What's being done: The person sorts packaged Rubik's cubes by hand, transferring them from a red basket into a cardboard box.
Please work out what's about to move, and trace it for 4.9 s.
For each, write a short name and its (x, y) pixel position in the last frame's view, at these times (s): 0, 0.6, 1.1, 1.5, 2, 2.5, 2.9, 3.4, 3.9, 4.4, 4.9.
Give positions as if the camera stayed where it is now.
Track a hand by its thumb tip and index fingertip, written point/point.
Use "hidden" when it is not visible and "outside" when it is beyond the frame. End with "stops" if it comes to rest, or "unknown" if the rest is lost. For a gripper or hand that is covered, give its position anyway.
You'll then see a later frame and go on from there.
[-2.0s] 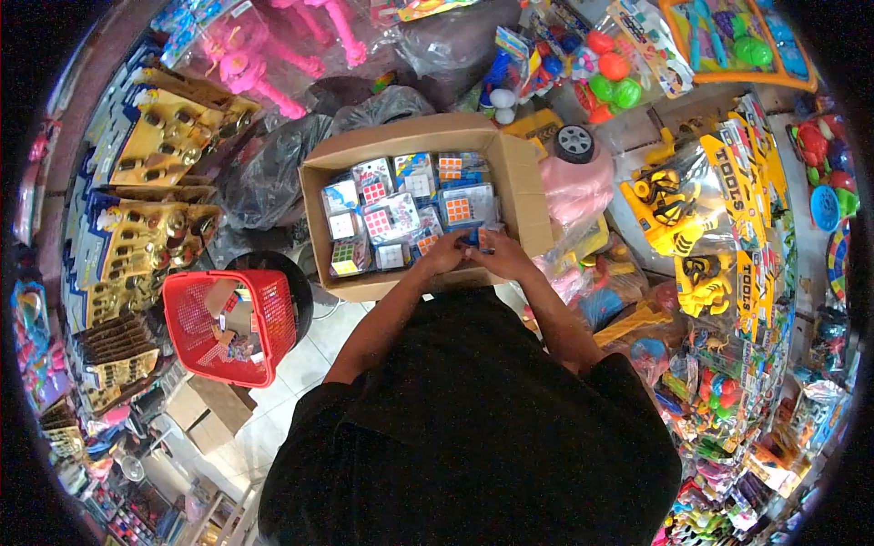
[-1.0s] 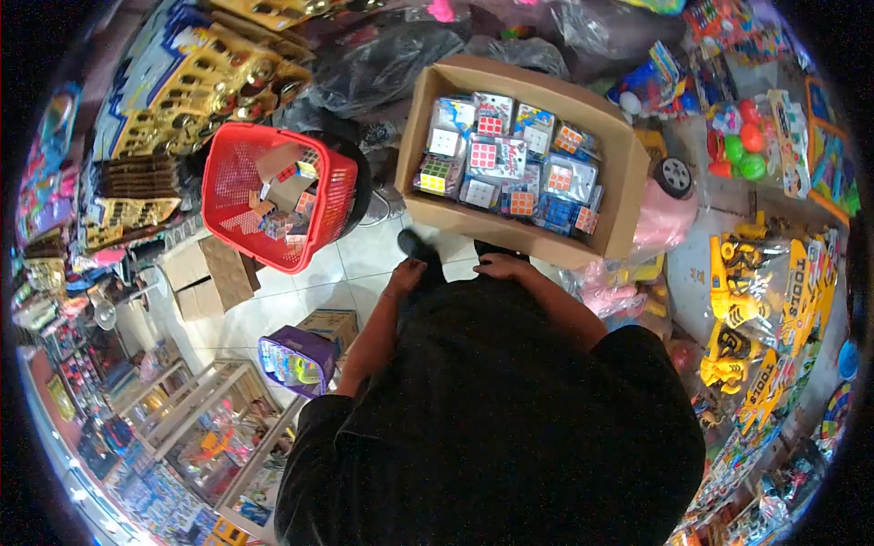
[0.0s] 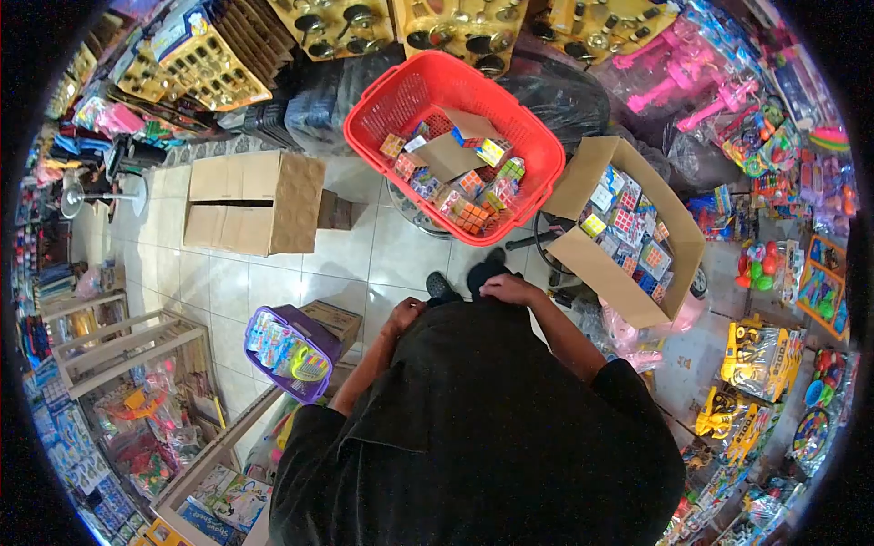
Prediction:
black-edged cube in clear wrap: (470, 216) (470, 216) (470, 216) (458, 184) (433, 131) (407, 111) (413, 111) hidden hidden hidden hidden
blue Magic pack with white-faced cube: (468, 126) (468, 126) (468, 126) (468, 126) (468, 126) (474, 123) (481, 100) (421, 100) (395, 89) (397, 91) (480, 128)
blue-faced cube in clear wrap: (425, 183) (425, 183) (425, 183) (425, 183) (425, 183) (425, 183) (425, 183) (425, 183) (425, 183) (435, 161) (493, 158)
left hand: (423, 304)/(421, 306) (445, 173)/(450, 174) (457, 167)/(452, 162) (451, 152)/(456, 150) (433, 125)/(439, 113) (404, 96)/(414, 97) (408, 96)/(417, 101) (395, 98)/(422, 109) (369, 90)/(394, 91) (376, 88)/(396, 93) (468, 148)/(477, 133)
right hand: (482, 291)/(484, 295) (465, 196)/(471, 188) (458, 211)/(468, 199) (476, 160)/(471, 163) (463, 136)/(482, 134) (470, 135)/(480, 124) (503, 121)/(492, 120) (415, 122)/(426, 117) (432, 154)/(442, 147) (438, 165)/(444, 165) (492, 161)/(508, 154)

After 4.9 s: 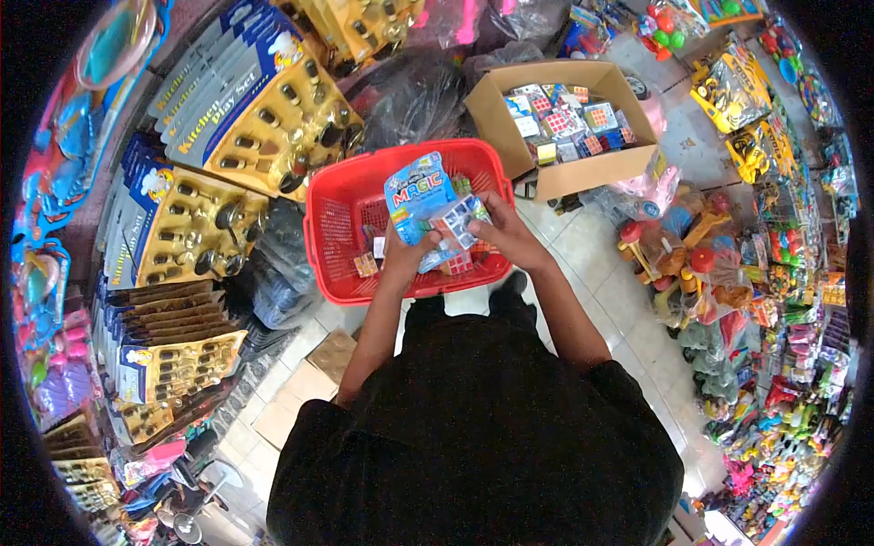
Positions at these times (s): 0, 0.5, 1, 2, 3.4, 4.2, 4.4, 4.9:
black-edged cube in clear wrap: hidden hidden hidden (557, 138) (608, 140) stops
blue Magic pack with white-faced cube: (422, 205) (598, 217) (597, 200) (578, 123) (570, 133) stops
blue-faced cube in clear wrap: (463, 221) (639, 254) (638, 222) hidden (619, 141) (619, 142) (619, 142) hidden
left hand: (438, 232)/(424, 210) (621, 252)/(598, 214) (612, 208)/(596, 195) (566, 130)/(552, 125) (614, 132)/(601, 120) (571, 225)/(565, 232) (566, 229)/(555, 236) (522, 321)/(521, 327)
right hand: (467, 226)/(465, 203) (655, 261)/(628, 228) (656, 221)/(633, 203) (600, 108)/(591, 119) (627, 125)/(622, 116) (599, 217)/(593, 222) (586, 227)/(583, 228) (563, 271)/(562, 264)

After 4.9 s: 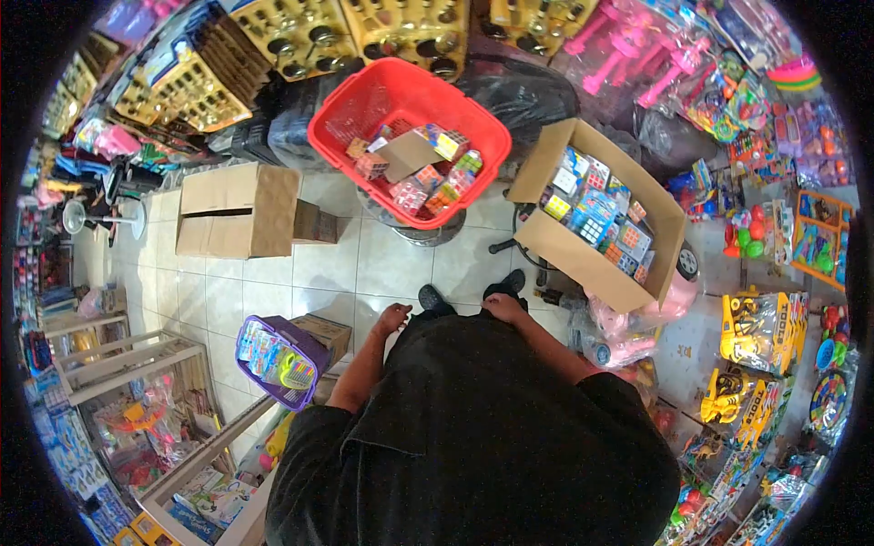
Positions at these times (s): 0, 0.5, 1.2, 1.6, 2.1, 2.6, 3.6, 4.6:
red-faced cube in clear wrap: (408, 197) (408, 197) (408, 197) (408, 197) (408, 197) (376, 128) (370, 125) (307, 101)
left hand: (412, 305)/(409, 312) (390, 318)/(394, 325) (321, 169)/(324, 167) (391, 145)/(389, 139) (405, 196)/(411, 178) (371, 129)/(372, 116) (363, 117)/(370, 109) (298, 91)/(316, 85)
right hand: (480, 304)/(486, 302) (437, 299)/(441, 291) (383, 157)/(379, 161) (416, 177)/(423, 164) (425, 196)/(427, 190) (409, 126)/(413, 126) (388, 119)/(392, 111) (352, 135)/(365, 123)

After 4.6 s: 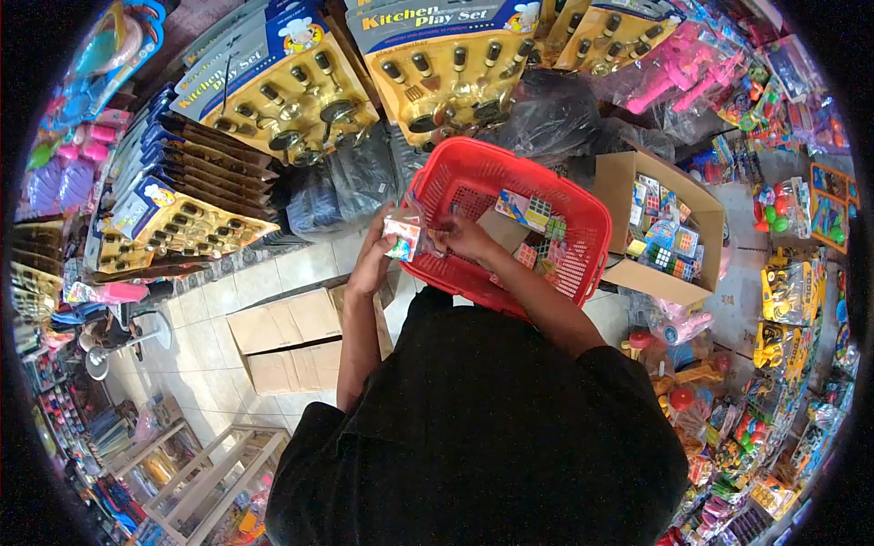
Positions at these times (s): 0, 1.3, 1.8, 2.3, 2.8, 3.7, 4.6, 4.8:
red-faced cube in clear wrap: (402, 239) (382, 266) (457, 254) (596, 309) (630, 327) hidden hidden hidden
orange-faced cube in clear wrap: hidden (439, 238) (536, 267) (642, 367) (656, 365) (689, 255) (672, 216) (676, 209)
left hand: (393, 235)/(394, 205) (359, 268)/(378, 250) (452, 251)/(454, 223) (611, 315)/(600, 288) (647, 340)/(631, 309) (674, 243)/(657, 237) (661, 215)/(652, 204) (666, 208)/(658, 200)
right hand: (438, 239)/(442, 215) (442, 251)/(446, 229) (542, 289)/(551, 244) (643, 380)/(651, 336) (659, 371)/(658, 343) (691, 258)/(678, 248) (679, 212)/(664, 212) (683, 206)/(668, 203)

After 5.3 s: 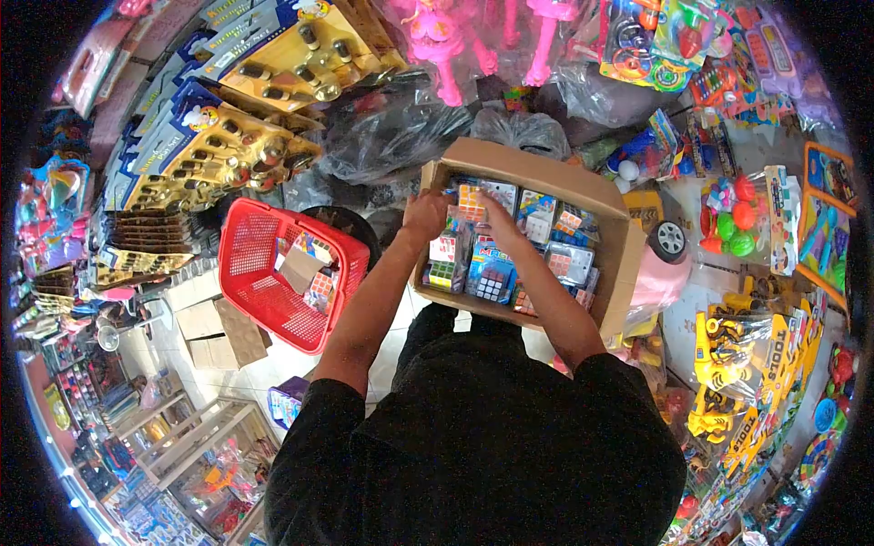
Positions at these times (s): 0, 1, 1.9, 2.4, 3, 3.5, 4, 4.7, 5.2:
carded cube with green and yellow faces: (314, 248) (314, 248) (314, 248) (314, 248) (314, 248) (314, 248) (314, 248) (286, 245) (263, 247)
left hand: (445, 208)/(448, 203) (438, 219)/(435, 209) (413, 333)/(412, 332) (384, 344)/(384, 342) (350, 381)/(353, 381) (283, 368)/(298, 366) (286, 252)/(297, 252) (277, 249)/(280, 247) (256, 255)/(255, 243)
right hand: (481, 193)/(475, 200) (478, 205)/(488, 196) (437, 338)/(438, 329) (444, 352)/(451, 346) (395, 366)/(401, 357) (295, 371)/(298, 367) (317, 249)/(326, 235) (288, 253)/(305, 242) (276, 263)/(279, 264)

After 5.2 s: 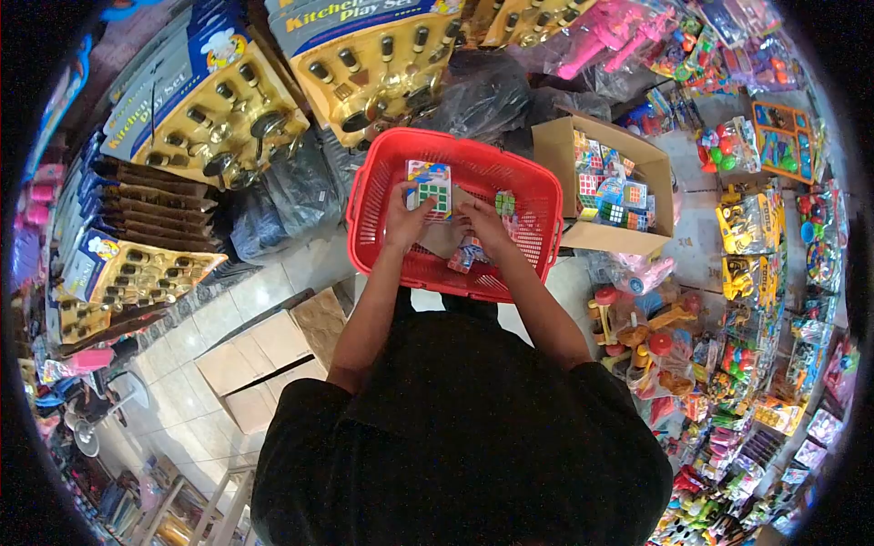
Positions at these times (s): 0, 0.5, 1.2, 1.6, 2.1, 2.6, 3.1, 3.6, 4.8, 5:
carded cube with green and yellow faces: (429, 191) (405, 192) (407, 182) (434, 187) hidden hidden hidden hidden hidden hidden
blue Magic pack with orange-faced cube: (445, 232) (448, 212) (490, 183) (478, 176) (425, 181) (403, 179) (399, 187) (431, 197) (630, 289) (635, 283)
white Magic pack with orange-faced cube: (476, 237) (476, 237) (476, 237) (476, 237) (476, 237) (476, 237) (475, 210) (550, 211) (652, 308) (657, 298)
left hand: (433, 197)/(419, 186) (404, 198)/(391, 185) (405, 190)/(398, 175) (438, 193)/(427, 177) (422, 198)/(415, 178) (398, 201)/(391, 174) (393, 208)/(384, 181) (420, 212)/(418, 192) (624, 299)/(624, 286) (630, 288)/(630, 276)
right hand: (460, 206)/(457, 209) (441, 255)/(449, 210) (522, 200)/(519, 191) (501, 210)/(500, 195) (447, 228)/(447, 220) (476, 246)/(480, 220) (478, 226)/(485, 201) (577, 227)/(558, 213) (663, 332)/(650, 313) (671, 319)/(656, 299)

